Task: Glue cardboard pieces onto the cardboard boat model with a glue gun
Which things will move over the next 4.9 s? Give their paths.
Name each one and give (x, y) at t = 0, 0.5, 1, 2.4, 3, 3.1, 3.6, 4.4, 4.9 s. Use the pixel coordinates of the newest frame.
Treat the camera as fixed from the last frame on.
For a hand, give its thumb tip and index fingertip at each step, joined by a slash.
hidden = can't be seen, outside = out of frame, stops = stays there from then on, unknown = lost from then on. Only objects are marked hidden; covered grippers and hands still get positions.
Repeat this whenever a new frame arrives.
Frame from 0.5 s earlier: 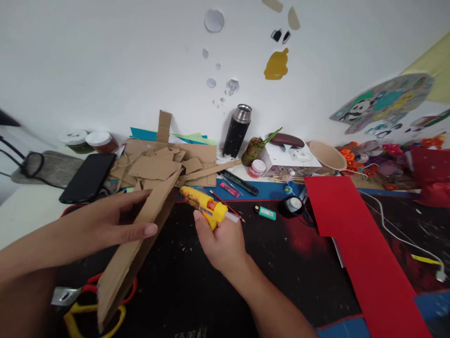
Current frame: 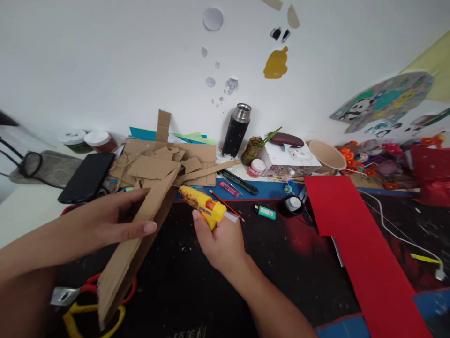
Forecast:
cardboard boat model: (137, 246) (138, 244) (136, 245) (135, 246) (135, 246) (135, 246) (136, 246) (137, 249) (111, 207)
left hand: (161, 220)/(166, 200) (162, 219)/(166, 199) (161, 220)/(167, 198) (160, 218)/(169, 199) (159, 219)/(169, 197) (159, 219)/(169, 197) (161, 217)/(171, 197) (163, 223)/(170, 207) (117, 176)/(126, 164)
right hand: (193, 212)/(191, 215) (190, 215)/(191, 221) (189, 216)/(192, 223) (191, 215)/(192, 223) (192, 214)/(191, 218) (192, 213)/(191, 217) (194, 213)/(192, 220) (201, 206)/(204, 225) (191, 213)/(192, 208)

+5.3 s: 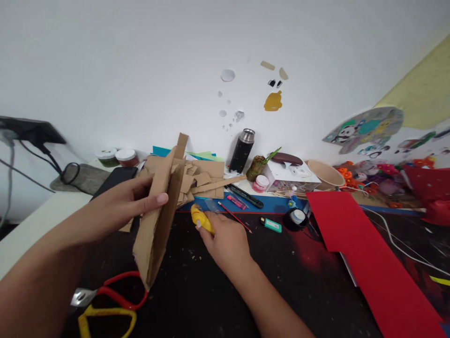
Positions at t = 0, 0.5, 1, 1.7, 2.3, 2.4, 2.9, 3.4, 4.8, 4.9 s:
cardboard boat model: (157, 222) (180, 236) (200, 246) (194, 249) (196, 255) (195, 255) (193, 253) stops
yellow glue gun: (200, 218) (208, 240) stops
left hand: (172, 192)/(177, 176) (196, 213)/(198, 200) (208, 230)/(211, 214) (198, 209)/(189, 214) (200, 210)/(192, 217) (200, 209)/(192, 217) (201, 208)/(196, 215) (201, 209)/(197, 213) stops
right hand: (199, 228)/(202, 215) (206, 212)/(203, 212) (214, 209)/(214, 218) (208, 213)/(208, 217) (210, 214)/(211, 224) (210, 214)/(210, 223) stops

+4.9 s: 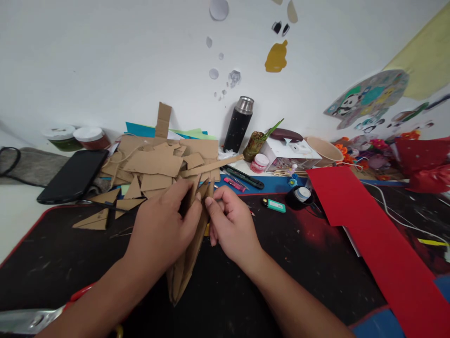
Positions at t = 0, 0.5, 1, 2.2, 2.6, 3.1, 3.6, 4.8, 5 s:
cardboard boat model: (189, 247) (189, 248) (188, 250) (186, 257) stops

